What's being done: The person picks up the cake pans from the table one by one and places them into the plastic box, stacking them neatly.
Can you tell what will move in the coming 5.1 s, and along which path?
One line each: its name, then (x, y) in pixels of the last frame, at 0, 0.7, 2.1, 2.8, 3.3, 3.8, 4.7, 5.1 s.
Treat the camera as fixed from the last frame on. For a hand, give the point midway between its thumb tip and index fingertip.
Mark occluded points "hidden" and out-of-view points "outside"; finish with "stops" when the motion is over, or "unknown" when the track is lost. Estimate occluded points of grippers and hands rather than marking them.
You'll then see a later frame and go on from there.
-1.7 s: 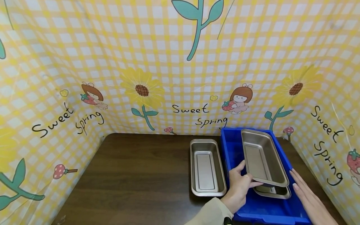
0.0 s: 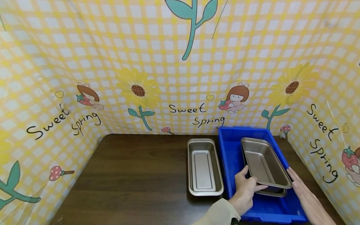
left hand: (246, 173) (246, 174) (248, 179) (250, 179) (256, 180) (248, 178) (240, 175) (232, 176)

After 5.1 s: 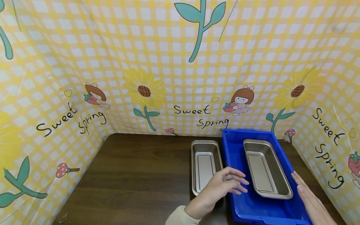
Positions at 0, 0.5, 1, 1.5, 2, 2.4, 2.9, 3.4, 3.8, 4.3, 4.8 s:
left hand: (236, 177) (226, 177) (213, 176) (204, 176) (197, 177) (193, 178) (190, 179) (185, 181) stops

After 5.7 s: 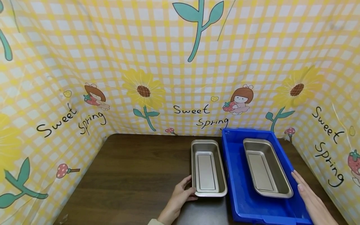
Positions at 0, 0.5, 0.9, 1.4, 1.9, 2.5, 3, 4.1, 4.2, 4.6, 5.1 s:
metal rectangular cake pan: (208, 168) (208, 168) (208, 168) (208, 168) (208, 167) (207, 165) (206, 162) (206, 160) (207, 159) (210, 158) (213, 157)
left hand: (187, 181) (189, 180) (189, 180) (188, 180) (188, 179) (187, 177) (185, 174) (184, 171) (185, 171) (187, 169) (190, 168)

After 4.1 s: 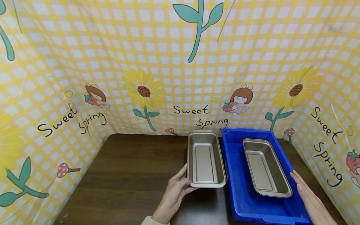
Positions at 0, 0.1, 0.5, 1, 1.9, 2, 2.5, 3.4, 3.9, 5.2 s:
metal rectangular cake pan: (206, 159) (207, 159) (209, 158) (213, 157) (220, 157) (222, 157) (230, 156) (241, 156) (247, 156) (255, 158)
left hand: (184, 171) (185, 170) (187, 169) (190, 167) (198, 167) (200, 167) (207, 166) (218, 165) (224, 165) (232, 167)

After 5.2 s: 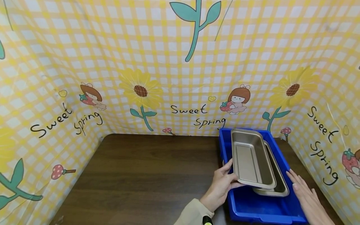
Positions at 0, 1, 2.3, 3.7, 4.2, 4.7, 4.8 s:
metal rectangular cake pan: (253, 158) (257, 159) (266, 162) (264, 164) stops
left hand: (230, 167) (237, 168) (246, 174) (245, 174) (248, 177) stops

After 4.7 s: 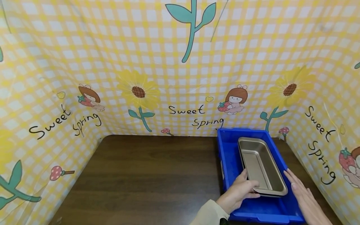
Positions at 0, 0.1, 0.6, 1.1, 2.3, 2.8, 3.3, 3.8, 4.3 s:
left hand: (245, 177) (246, 177) (246, 175) (246, 176) (227, 163) (215, 163) (202, 163) (192, 163) (182, 162)
right hand: (279, 175) (279, 175) (279, 175) (279, 176) (280, 176) (281, 176) (280, 174) (272, 173) (262, 170)

